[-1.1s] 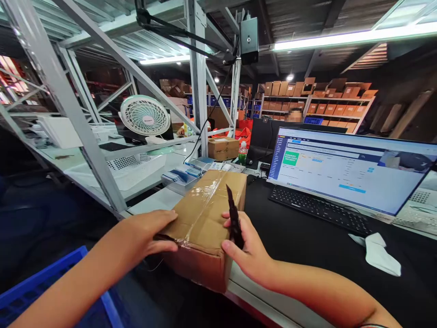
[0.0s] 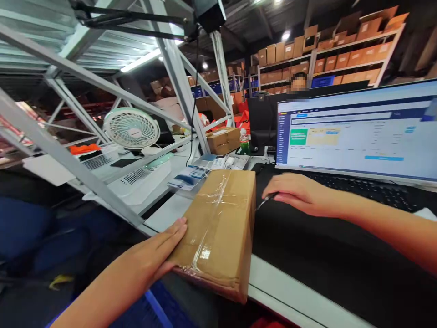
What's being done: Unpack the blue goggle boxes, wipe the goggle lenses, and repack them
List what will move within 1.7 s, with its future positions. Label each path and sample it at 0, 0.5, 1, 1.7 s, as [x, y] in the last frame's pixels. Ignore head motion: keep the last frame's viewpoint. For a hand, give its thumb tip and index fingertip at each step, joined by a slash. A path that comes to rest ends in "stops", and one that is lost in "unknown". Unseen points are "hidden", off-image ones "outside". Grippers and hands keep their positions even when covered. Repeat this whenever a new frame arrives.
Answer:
brown taped cardboard box: [218, 228] [207, 244] [207, 231] [209, 228]
black utility knife: [268, 198] [186, 234] [216, 191] [237, 161]
left hand: [172, 257]/[184, 228] [166, 259]/[172, 232] [166, 254]/[172, 228] [163, 240]/[174, 226]
right hand: [271, 201]/[262, 204] [194, 213]/[194, 222] [228, 164]/[222, 171] [230, 176]/[232, 168]

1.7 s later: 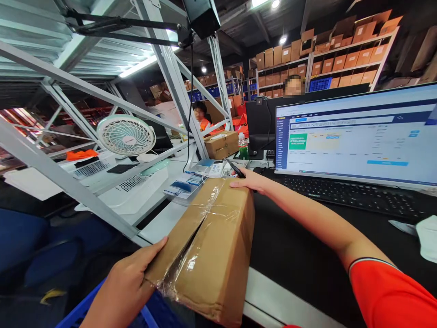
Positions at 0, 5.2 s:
black utility knife: [237, 169] [264, 185]
left hand: [157, 260]/[170, 243] [192, 230]/[200, 194]
right hand: [229, 186]/[232, 177] [252, 205]/[256, 186]

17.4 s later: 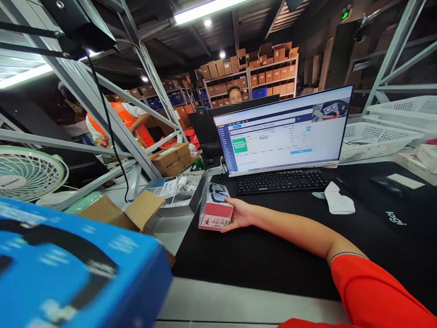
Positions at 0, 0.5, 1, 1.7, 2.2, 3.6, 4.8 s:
blue goggle box: hidden hidden outside [248, 268] [251, 251] [290, 228] [290, 228]
silver and pink goggle box: [216, 205] [222, 201] [216, 209] [210, 202] [213, 200] [188, 165] [173, 141]
right hand: [224, 196]/[213, 208] [234, 205]/[225, 208] [210, 212]/[215, 202] [221, 213]/[220, 190] [240, 205]/[232, 192] [322, 224]/[312, 209] [322, 224]/[314, 210]

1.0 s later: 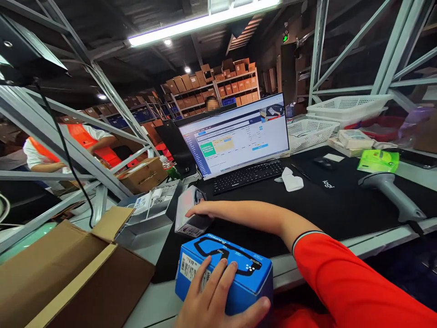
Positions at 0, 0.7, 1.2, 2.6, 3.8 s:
blue goggle box: [224, 276] [220, 248] [222, 234] [254, 210] [257, 211]
silver and pink goggle box: [191, 210] [185, 206] [186, 203] [157, 174] [137, 153]
left hand: [246, 301]/[268, 299] [232, 278]/[253, 234] [240, 254]/[253, 214] [150, 173]/[152, 174] [129, 154]/[133, 153]
right hand: [185, 213]/[191, 206] [196, 213]/[194, 193] [212, 201]/[204, 191] [274, 199]/[270, 191] [276, 200]/[273, 193]

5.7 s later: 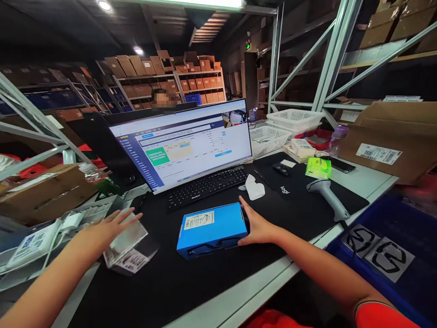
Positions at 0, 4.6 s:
silver and pink goggle box: [128, 246] [133, 218]
right hand: [239, 249]/[241, 196] [217, 245]/[212, 242]

